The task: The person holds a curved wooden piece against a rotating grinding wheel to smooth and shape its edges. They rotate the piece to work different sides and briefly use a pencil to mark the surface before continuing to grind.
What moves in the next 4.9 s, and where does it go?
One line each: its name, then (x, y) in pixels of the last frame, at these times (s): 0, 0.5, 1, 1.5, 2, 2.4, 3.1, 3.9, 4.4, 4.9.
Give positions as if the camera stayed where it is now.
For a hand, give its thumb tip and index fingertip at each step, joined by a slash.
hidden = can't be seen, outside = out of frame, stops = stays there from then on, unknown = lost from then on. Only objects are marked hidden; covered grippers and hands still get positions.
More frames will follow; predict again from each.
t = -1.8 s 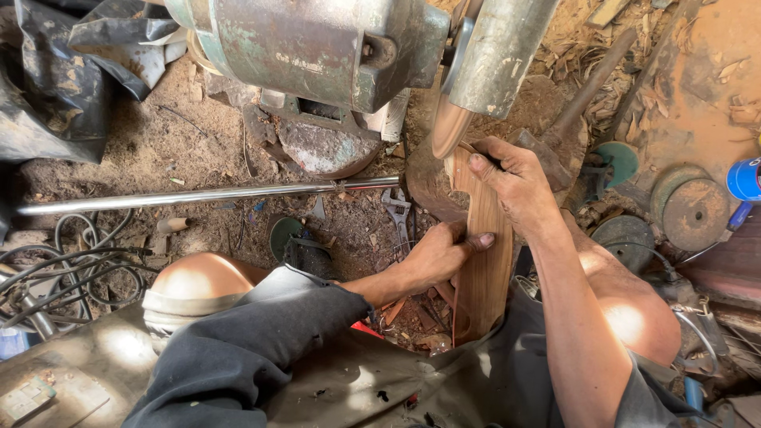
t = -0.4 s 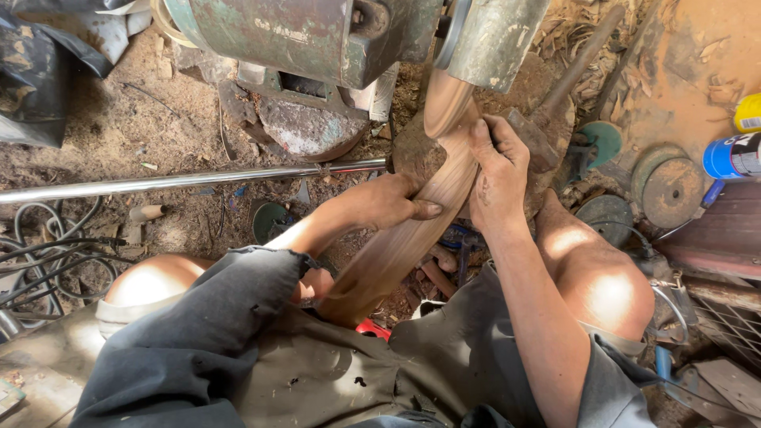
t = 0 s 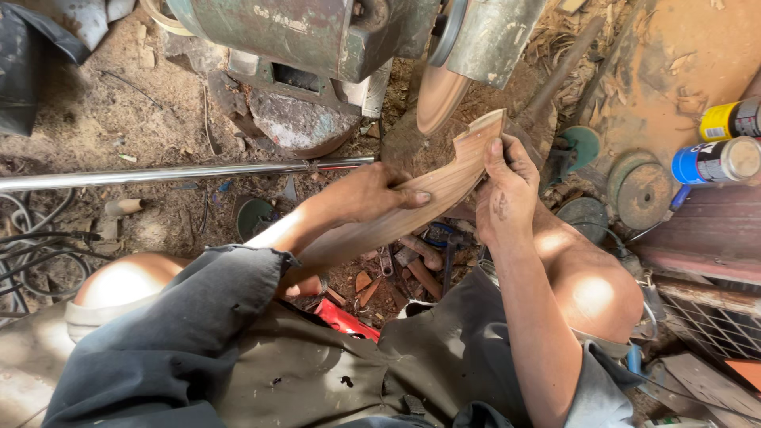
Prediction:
curved wooden piece: (390, 219) (412, 215) (489, 245) (576, 125) (554, 75) (511, 63) (524, 53) (514, 63) (522, 52) (526, 53)
left hand: (427, 202)/(410, 191) (422, 227)/(408, 209) (475, 264)/(483, 250) (471, 242)/(473, 223) (496, 201)/(488, 218) (467, 183)/(460, 198) (476, 162)/(470, 179) (472, 191)/(468, 206) (475, 163)/(468, 179) (476, 171)/(471, 187)
right hand: (496, 144)/(485, 136) (472, 197)/(473, 169) (512, 277)/(444, 300) (596, 147)/(565, 121) (520, 130)/(505, 116) (482, 108)/(474, 100) (488, 87)/(485, 80) (477, 113)/(465, 101) (486, 90)/(486, 79) (484, 94)/(479, 85)

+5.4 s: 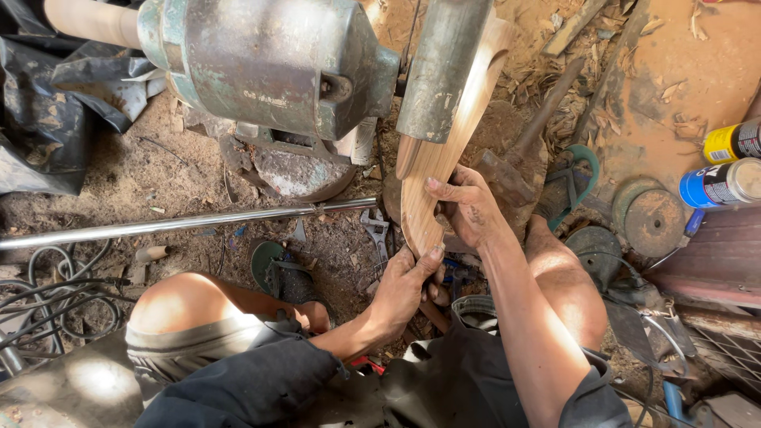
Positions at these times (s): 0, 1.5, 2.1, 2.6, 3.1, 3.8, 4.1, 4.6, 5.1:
curved wooden piece: (464, 126) (467, 123) (468, 121) (475, 121) (479, 117) (487, 107) stops
left hand: (438, 248)/(439, 261) (438, 243)/(442, 252) (462, 239)/(471, 248) (444, 214)/(472, 230) (445, 212)/(462, 213) (452, 197)/(458, 198) (453, 198)/(454, 197) (448, 200)/(449, 197) (447, 191)/(452, 186)
right hand: (431, 182)/(424, 167) (434, 174)/(426, 161) (436, 155)/(432, 146) (440, 153)/(437, 145) (444, 149)/(443, 141) (453, 132)/(454, 128) (450, 132)/(450, 129) (446, 137)/(447, 131) (454, 133)/(455, 129)

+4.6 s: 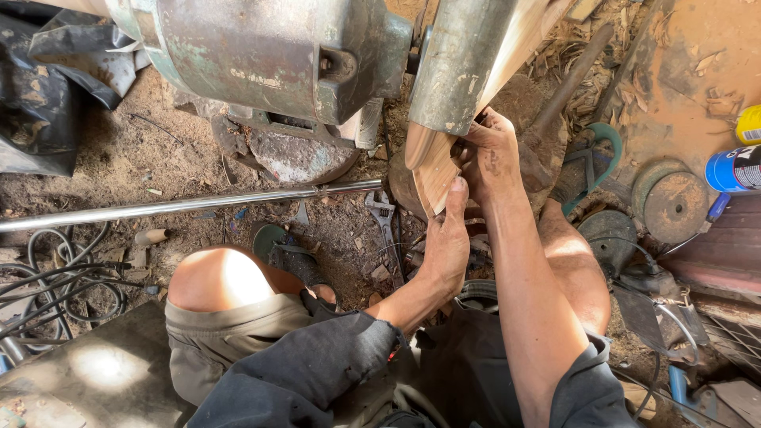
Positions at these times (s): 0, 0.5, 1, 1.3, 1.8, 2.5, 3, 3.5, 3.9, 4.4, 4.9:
curved wooden piece: (497, 78) (500, 82) (500, 79) (496, 76) (501, 85) (512, 85) (512, 76) (511, 68) (512, 73) (525, 72) (535, 81)
left hand: (456, 188)/(456, 181) (455, 178)/(460, 170) (455, 186)/(456, 176) (451, 184)/(455, 174) (448, 177)/(460, 173) (459, 184)/(459, 167) (455, 163)/(473, 168) (452, 163)/(458, 165) (455, 156)/(471, 169) (457, 146)/(467, 148) (461, 144)/(468, 144)
right hand: (455, 116)/(456, 108) (463, 111)/(465, 106) (455, 115)/(458, 112) (455, 112)/(457, 108) (463, 114)/(466, 109) (480, 118)/(473, 112) (485, 100)/(479, 92) (476, 97)/(470, 96) (485, 94)/(480, 88) (502, 88)/(493, 86) (510, 91)/(501, 97)

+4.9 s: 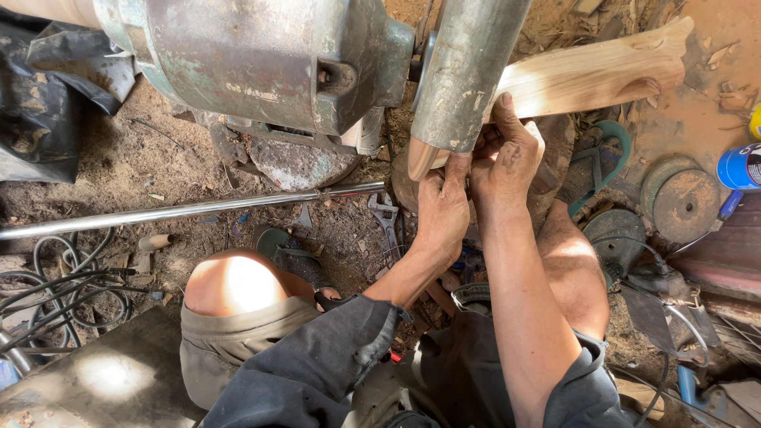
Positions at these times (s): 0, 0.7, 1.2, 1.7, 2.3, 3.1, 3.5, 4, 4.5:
curved wooden piece: (537, 86) (538, 88) (519, 68) (516, 71) (525, 80) (548, 89) (551, 89) (553, 80) (552, 65)
left hand: (461, 151)/(470, 149) (464, 151)/(477, 160) (453, 162)/(474, 191) (448, 169)/(472, 195) (453, 159)/(470, 164) (460, 152)/(475, 166) (461, 150)/(474, 167) (457, 144)/(473, 161) (453, 146)/(465, 146)
right hand: (512, 96)/(503, 101) (513, 99)/(500, 102) (488, 99)/(482, 100) (484, 105)/(480, 106) (496, 100)/(487, 100) (510, 98)/(505, 110) (514, 97)/(506, 110) (507, 94)/(501, 105) (504, 87)/(499, 96)

